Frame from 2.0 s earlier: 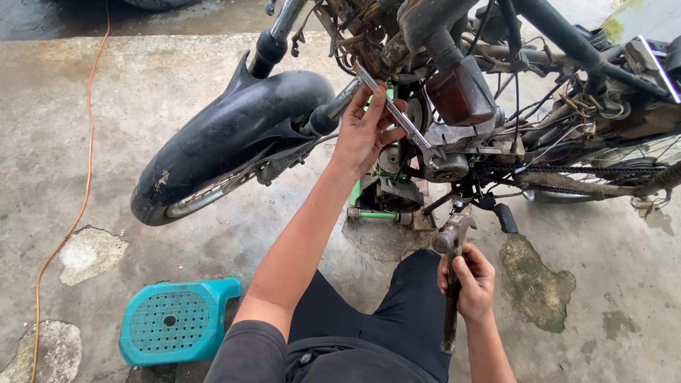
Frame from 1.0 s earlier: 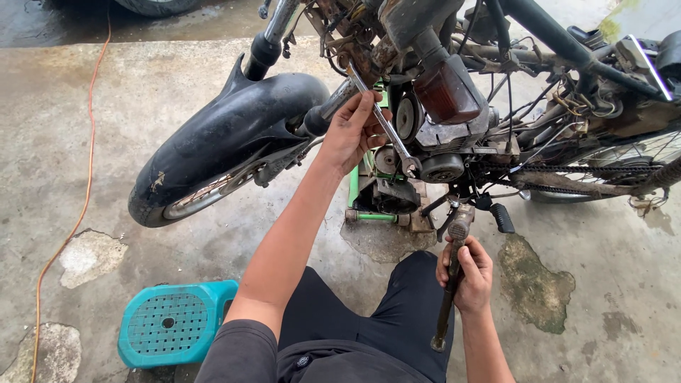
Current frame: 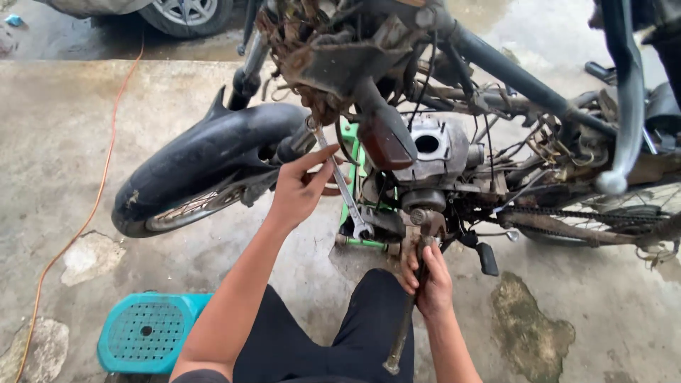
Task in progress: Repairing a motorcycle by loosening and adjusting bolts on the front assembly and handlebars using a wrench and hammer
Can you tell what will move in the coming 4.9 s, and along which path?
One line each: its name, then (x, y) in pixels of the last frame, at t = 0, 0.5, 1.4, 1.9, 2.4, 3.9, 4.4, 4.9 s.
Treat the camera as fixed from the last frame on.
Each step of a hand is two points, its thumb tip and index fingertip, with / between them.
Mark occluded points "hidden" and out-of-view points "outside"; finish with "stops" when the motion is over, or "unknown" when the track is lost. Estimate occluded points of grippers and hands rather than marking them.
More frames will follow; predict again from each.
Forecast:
silver combination wrench: (340, 181) (342, 215) (287, 134) (292, 121) (273, 118) (276, 106) (267, 122) (232, 129)
metal claw hammer: (413, 287) (374, 279) (344, 294) (344, 294) (344, 289) (363, 298) (363, 300) (332, 285)
left hand: (330, 165)/(337, 148) (334, 210)/(336, 192) (277, 149)/(282, 133) (289, 133)/(293, 114) (269, 131)/(268, 116) (267, 93)/(262, 102) (257, 114)/(253, 119) (233, 127)/(231, 123)
right hand: (428, 252)/(419, 241) (412, 245)/(394, 243) (393, 258)/(379, 251) (391, 257)/(379, 251) (393, 253)/(379, 247) (411, 261)/(396, 254) (406, 261)/(394, 254) (325, 278)/(325, 282)

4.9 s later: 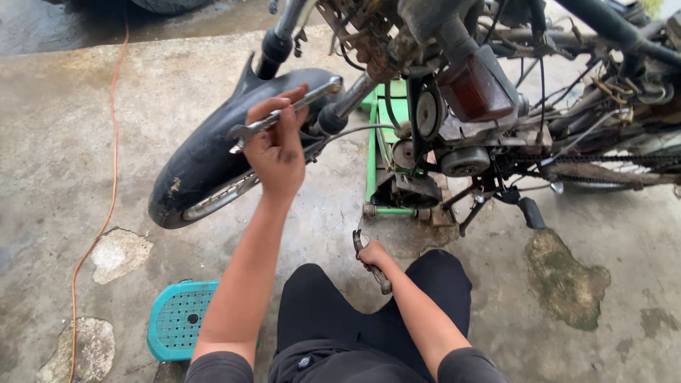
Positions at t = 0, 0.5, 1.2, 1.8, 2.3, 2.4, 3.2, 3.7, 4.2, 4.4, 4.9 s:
silver combination wrench: (285, 111) (351, 167) (437, 183) (436, 189) (446, 181) (455, 179) (389, 136) (364, 134) (354, 121) (354, 128) (367, 138)
metal claw hammer: (372, 264) (532, 249) outside (680, 40) outside outside outside stops
left hand: (286, 108)/(284, 104) (387, 144)/(389, 164) (443, 179)/(473, 165) (428, 168)/(472, 164) (424, 170)/(481, 157) (439, 166)/(488, 158) (384, 141)/(412, 139) (361, 93)/(347, 68) (353, 83)/(352, 58) (354, 81)/(354, 57) (357, 79)/(351, 63)
right hand: (359, 257)/(360, 262) (527, 218)/(536, 207) outside (679, 63)/outside (676, 104)/outside (676, 98)/outside (392, 181)/(377, 166) (372, 145)/(364, 178) (345, 140)/(357, 151) (342, 146)/(359, 157) (372, 126)/(379, 170)

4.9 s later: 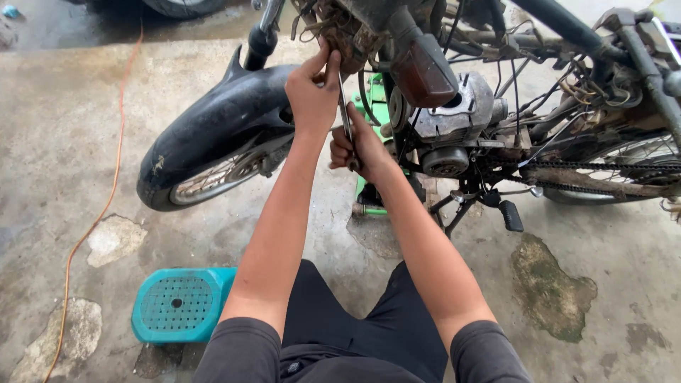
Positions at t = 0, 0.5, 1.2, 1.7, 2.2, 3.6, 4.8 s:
silver combination wrench: (344, 112) (339, 62) (274, 5) outside outside outside outside
motorcycle handlebar and front fork assembly: (372, 13) outside outside outside outside outside outside
left hand: (335, 55)/(332, 40) (345, 51)/(335, 47) (273, 19)/(280, 69) outside/(250, 36) outside/(256, 29) outside/(250, 27) outside/(251, 5)
right hand: (348, 100)/(354, 144) (343, 73)/(338, 114) outside/(232, 1) outside outside outside/(242, 33) outside

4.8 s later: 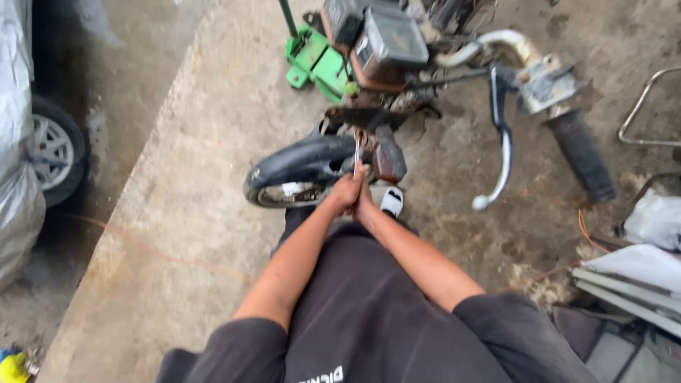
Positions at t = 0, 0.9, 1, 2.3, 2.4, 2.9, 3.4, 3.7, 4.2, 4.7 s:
silver combination wrench: (359, 157) (383, 204) (387, 209) (484, 315) (517, 306) (649, 220) (661, 91) outside outside outside
left hand: (365, 165)/(361, 178) (369, 184)/(369, 180) (375, 186)/(376, 179) (492, 269)/(489, 270) (524, 264)/(519, 268) (638, 188)/(645, 178) (650, 58)/(634, 49) outside outside outside
right hand: (360, 176)/(358, 192) (385, 216)/(399, 225) (394, 216)/(401, 227) (479, 327)/(472, 317) (509, 318)/(497, 302) (657, 249)/(638, 244) outside/(668, 116) (663, 30)/(650, 30) outside/(608, 12) outside

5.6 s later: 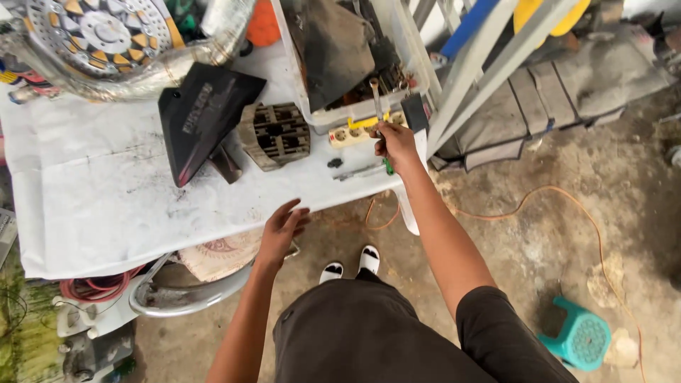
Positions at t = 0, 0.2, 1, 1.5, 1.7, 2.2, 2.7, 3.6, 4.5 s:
silver combination wrench: (379, 113) (374, 106) (373, 98) hidden hidden hidden hidden hidden hidden
left hand: (300, 208)/(300, 199) (297, 209)/(298, 201) (378, 143)/(379, 137) (464, 241)/(467, 240) (469, 325)/(475, 327) outside outside outside outside
right hand: (380, 124)/(375, 128) (373, 115)/(369, 119) (368, 106)/(380, 94) (485, 272)/(481, 268) outside outside outside outside outside

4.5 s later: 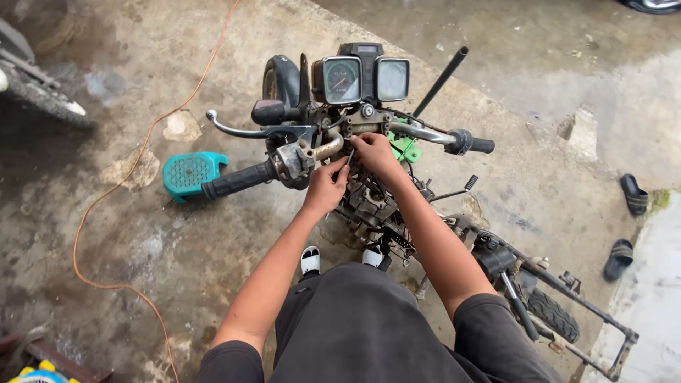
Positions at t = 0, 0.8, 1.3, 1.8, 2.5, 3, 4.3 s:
L-shaped steel wrench: (349, 160) (345, 181) (358, 195) (354, 139) (364, 172) (364, 177) (392, 191)
left hand: (345, 167)/(350, 157) (351, 185)/(346, 171) (295, 174)/(263, 138) (294, 172)/(270, 149) (297, 174)/(271, 154) (297, 174)/(270, 156) (297, 175)/(272, 160)
right hand: (352, 139)/(350, 146) (350, 139)/(353, 148) (351, 138)/(351, 149) (348, 144)/(358, 140) (364, 123)/(359, 136) (352, 118)/(351, 131) (393, 136)/(388, 148)

